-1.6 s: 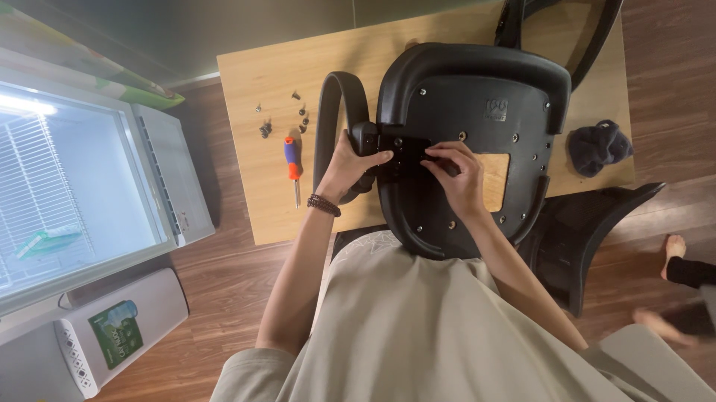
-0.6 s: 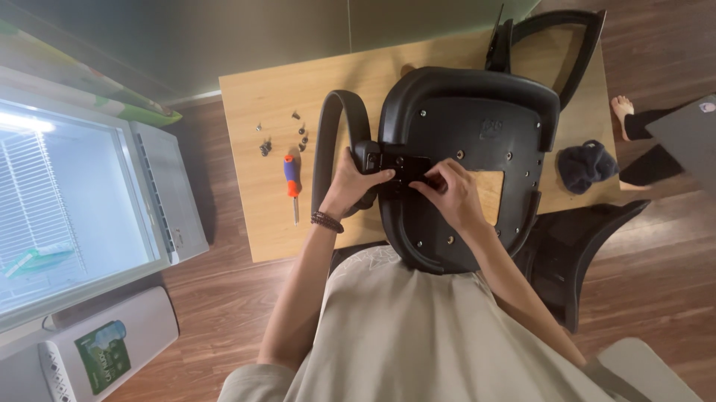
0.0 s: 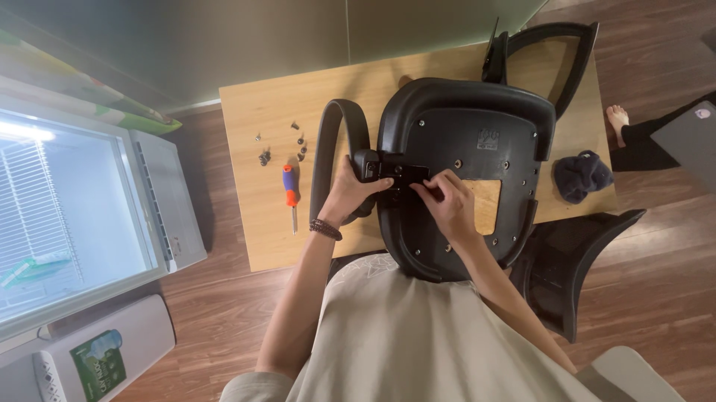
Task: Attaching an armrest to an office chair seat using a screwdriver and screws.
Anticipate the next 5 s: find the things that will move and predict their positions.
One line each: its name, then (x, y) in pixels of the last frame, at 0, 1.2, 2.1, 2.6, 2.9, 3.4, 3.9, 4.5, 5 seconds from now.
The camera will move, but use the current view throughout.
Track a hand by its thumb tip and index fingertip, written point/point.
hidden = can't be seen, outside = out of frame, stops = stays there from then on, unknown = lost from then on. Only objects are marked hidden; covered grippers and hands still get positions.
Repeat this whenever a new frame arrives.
black loop armrest with mounting plate: (352, 163) (351, 164) (351, 164) (351, 163) (351, 163) (351, 165) (341, 175) (335, 171) (351, 170)
small dark screw: (294, 125) (294, 125) (294, 125) (294, 125) (294, 125) (294, 125) (284, 121) (275, 118) (416, 144)
right hand: (415, 186)/(428, 185) (414, 185)/(432, 189) (417, 190)/(425, 182) (415, 189)/(425, 183) (418, 193)/(416, 177) (421, 164)/(430, 158) (290, 124)/(287, 119) (283, 121)/(283, 122) (416, 150)/(413, 141)

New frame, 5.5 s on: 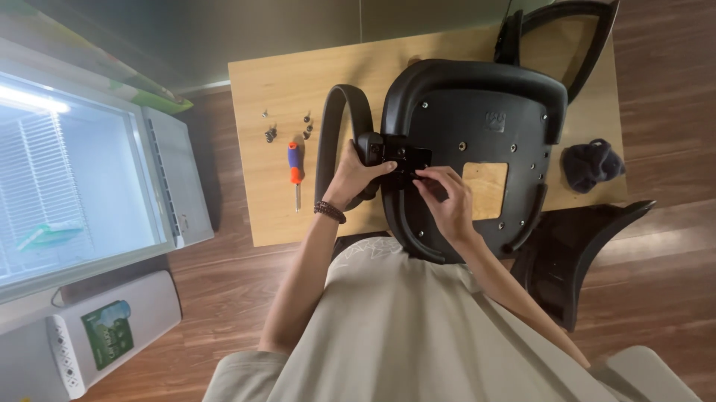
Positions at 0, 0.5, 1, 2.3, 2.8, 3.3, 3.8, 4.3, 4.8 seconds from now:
small dark screw: (415, 175) (406, 183) (402, 183) (401, 183) (401, 181) hidden hidden hidden hidden
left hand: (394, 165)/(373, 144) (395, 167)/(375, 145) (395, 169)/(372, 147) (395, 168)/(374, 146) (395, 168)/(374, 146) (395, 167)/(374, 146) (395, 166)/(374, 146) (387, 173)/(381, 159) (386, 176)/(381, 160)
right hand: (417, 183)/(418, 173) (407, 189)/(409, 177) (405, 187)/(407, 179) (400, 186)/(413, 185) (396, 184)/(411, 185) (406, 157)/(407, 150) (399, 153)/(411, 153) (286, 161)/(282, 154) (307, 180)/(301, 175)

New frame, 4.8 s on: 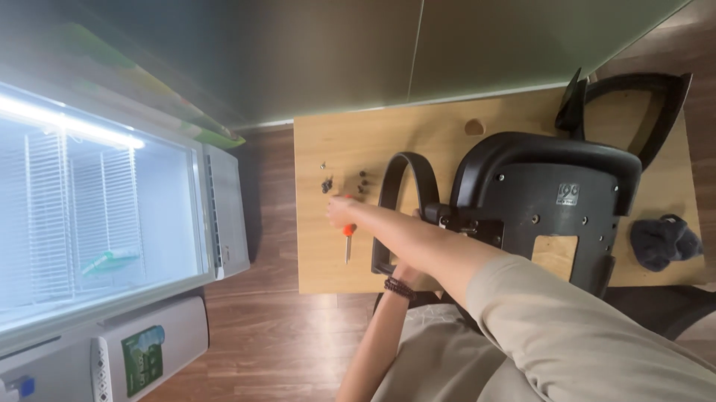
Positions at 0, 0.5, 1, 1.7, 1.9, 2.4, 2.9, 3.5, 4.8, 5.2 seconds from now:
orange and blue screwdriver: (349, 227) (345, 210) (529, 230) (518, 228) (512, 222) (507, 228) (506, 233) (506, 238) (502, 229) (504, 233)
black loop armrest with mounting plate: (416, 210) (401, 209) (412, 210) stops
left hand: (437, 230)/(432, 214) (448, 228)/(422, 195) (451, 230)/(429, 208) stops
right hand: (353, 224)/(348, 219) (361, 217)/(351, 199) (537, 244)/(549, 219) (519, 235)/(537, 213) (511, 224)/(527, 200) (515, 232)/(520, 198) (517, 239)/(514, 211) (518, 242)/(520, 221) (505, 233)/(508, 223) (506, 247)/(514, 218)

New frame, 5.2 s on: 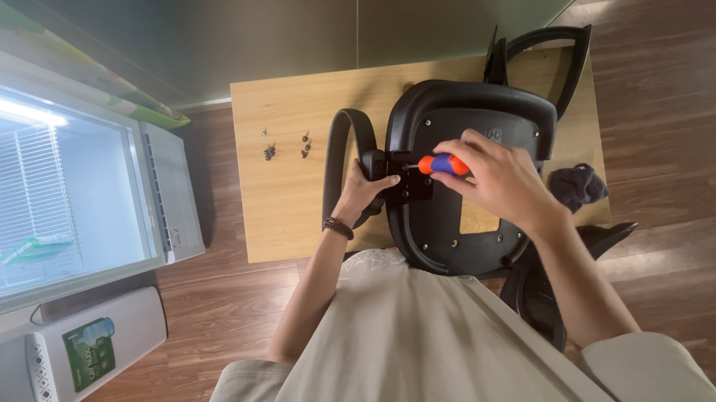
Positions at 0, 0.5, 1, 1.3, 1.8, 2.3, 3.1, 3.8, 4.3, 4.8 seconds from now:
orange and blue screwdriver: (433, 164) (428, 167) (427, 163) (433, 155) (432, 159) (426, 160) (422, 174) (423, 162) (430, 156) (429, 156)
right hand: (436, 179)/(443, 152) (434, 173)/(422, 163) (432, 175)/(424, 148) (441, 161)/(432, 128) (439, 171)/(427, 137) (422, 172)/(419, 141) (425, 192)/(415, 168) (424, 170)/(423, 150) (441, 170)/(428, 134) (436, 168)/(435, 140)

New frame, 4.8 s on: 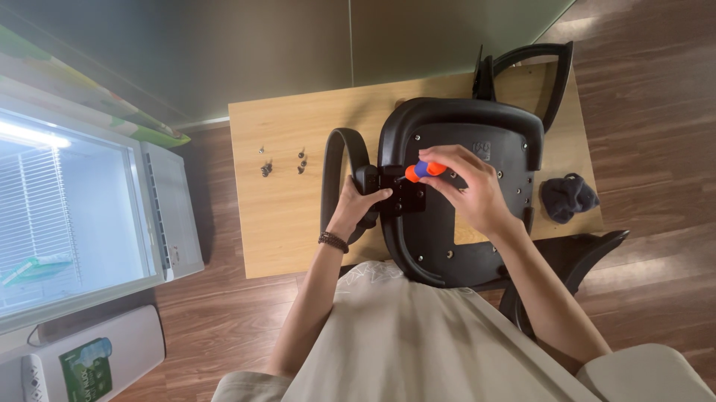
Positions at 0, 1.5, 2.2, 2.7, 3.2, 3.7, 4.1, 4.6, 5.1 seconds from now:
orange and blue screwdriver: (418, 171) (417, 167) (462, 184) (459, 183) (456, 182) (457, 190) (452, 184) stops
left hand: (389, 192)/(370, 177) (389, 188)/(370, 172) (388, 189)/(369, 178) (389, 189)/(368, 178) (375, 175)/(363, 175) (376, 176)/(361, 178) stops
right hand: (426, 182)/(423, 156) (415, 167)/(418, 141) (467, 188)/(472, 162) (466, 185)/(471, 160) (459, 186)/(467, 162) (463, 203)/(449, 168) (449, 186)/(464, 173) (454, 196)/(439, 191) (456, 198)/(449, 177)

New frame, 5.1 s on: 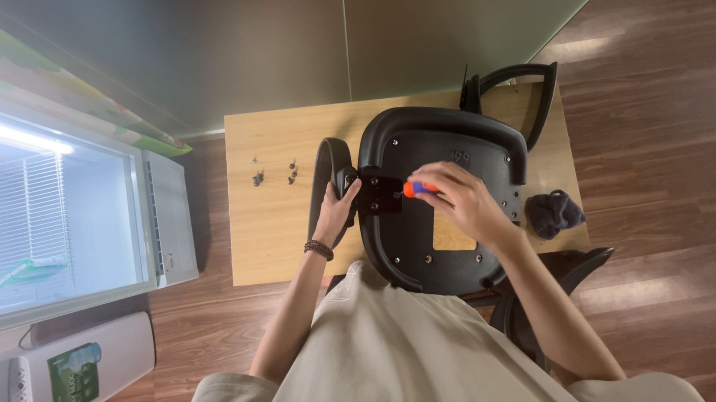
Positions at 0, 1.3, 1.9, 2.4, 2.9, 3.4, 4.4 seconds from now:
left hand: (358, 182)/(348, 185) (359, 182)/(348, 184) (359, 181)/(348, 183) (358, 181)/(348, 183) (368, 190)/(344, 182) (372, 194)/(344, 190) (374, 197)/(343, 191)
right hand: (420, 198)/(412, 177) (423, 181)/(428, 157) (421, 184)/(419, 165) (424, 183)/(427, 158) (422, 195)/(423, 157) (426, 185)/(439, 160) (413, 200)/(408, 170)

